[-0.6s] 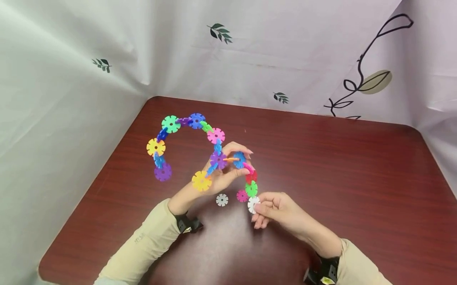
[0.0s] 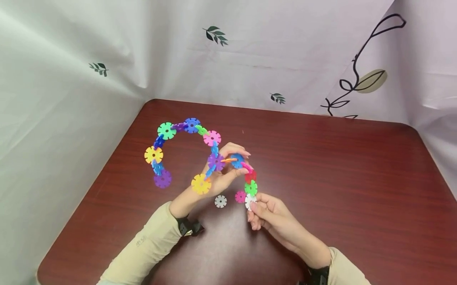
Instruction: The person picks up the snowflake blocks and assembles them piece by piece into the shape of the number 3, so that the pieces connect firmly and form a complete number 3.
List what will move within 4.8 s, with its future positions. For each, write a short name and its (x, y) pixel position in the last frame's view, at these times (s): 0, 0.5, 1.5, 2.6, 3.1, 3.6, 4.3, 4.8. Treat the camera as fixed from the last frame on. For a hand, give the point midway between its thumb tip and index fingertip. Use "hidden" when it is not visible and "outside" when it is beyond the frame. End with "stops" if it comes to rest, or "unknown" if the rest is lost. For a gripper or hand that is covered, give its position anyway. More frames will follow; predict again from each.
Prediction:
multicolored chain of snowflake blocks: (216, 162) (220, 166) (217, 167) (273, 187) (274, 183) (274, 183) (272, 183) (278, 183)
white snowflake block: (251, 202) (252, 200) (259, 202) (276, 230) (276, 224) (271, 220) (268, 222) (267, 217)
left hand: (247, 163) (253, 167) (251, 166) (287, 209) (269, 229) (268, 220) (265, 223) (266, 218)
right hand: (247, 209) (250, 205) (253, 198) (275, 225) (273, 222) (291, 233) (275, 222) (273, 219)

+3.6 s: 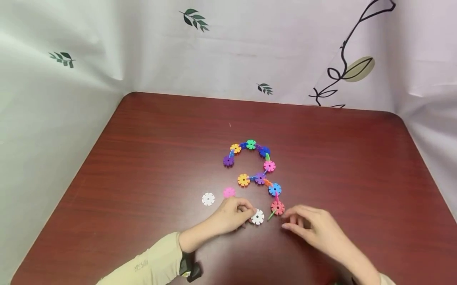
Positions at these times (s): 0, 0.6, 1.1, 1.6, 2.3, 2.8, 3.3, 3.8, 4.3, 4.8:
multicolored chain of snowflake blocks: (260, 179) (258, 178) (264, 178) (268, 188) (268, 187) (268, 187) stops
white snowflake block: (257, 217) (254, 220) (253, 214) (250, 228) (252, 229) (252, 228) (252, 225) (253, 232) (259, 231) (257, 230)
pink snowflake block: (229, 193) (229, 193) (229, 193) (229, 193) (229, 201) (240, 222) (240, 223) (244, 232) (249, 232) (248, 230)
white snowflake block: (208, 199) (208, 199) (208, 199) (208, 199) (208, 199) (208, 199) (208, 199) (208, 199) (209, 203) (229, 229)
right hand: (277, 230) (261, 219) (258, 216) (256, 231) (250, 232) (253, 230) (251, 228) (253, 236) (255, 238) (251, 236)

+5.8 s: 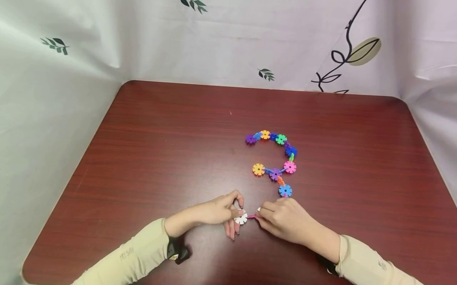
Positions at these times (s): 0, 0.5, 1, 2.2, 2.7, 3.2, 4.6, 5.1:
multicolored chain of snowflake blocks: (276, 174) (278, 174) (270, 169) (269, 168) (267, 168) (272, 164) (262, 168) (263, 169)
white snowflake block: (258, 216) (258, 213) (259, 210) (264, 210) (265, 212) (275, 207) (271, 214) (268, 215)
pink snowflake block: (252, 217) (252, 213) (249, 214) (254, 213) (257, 215) (254, 218) (260, 213) (258, 213)
white snowflake block: (241, 217) (241, 211) (240, 214) (248, 213) (250, 215) (245, 218) (250, 209) (247, 209)
left hand: (241, 214) (242, 211) (242, 213) (253, 219) (256, 219) (252, 223) (240, 189) (243, 174)
right hand: (256, 221) (251, 216) (268, 206) (263, 212) (259, 217) (265, 210) (282, 202) (266, 138)

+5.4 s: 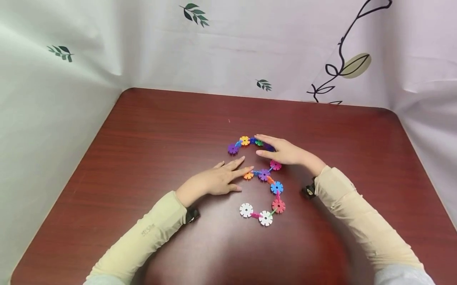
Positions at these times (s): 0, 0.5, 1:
right hand: (254, 145) (266, 188) (265, 199)

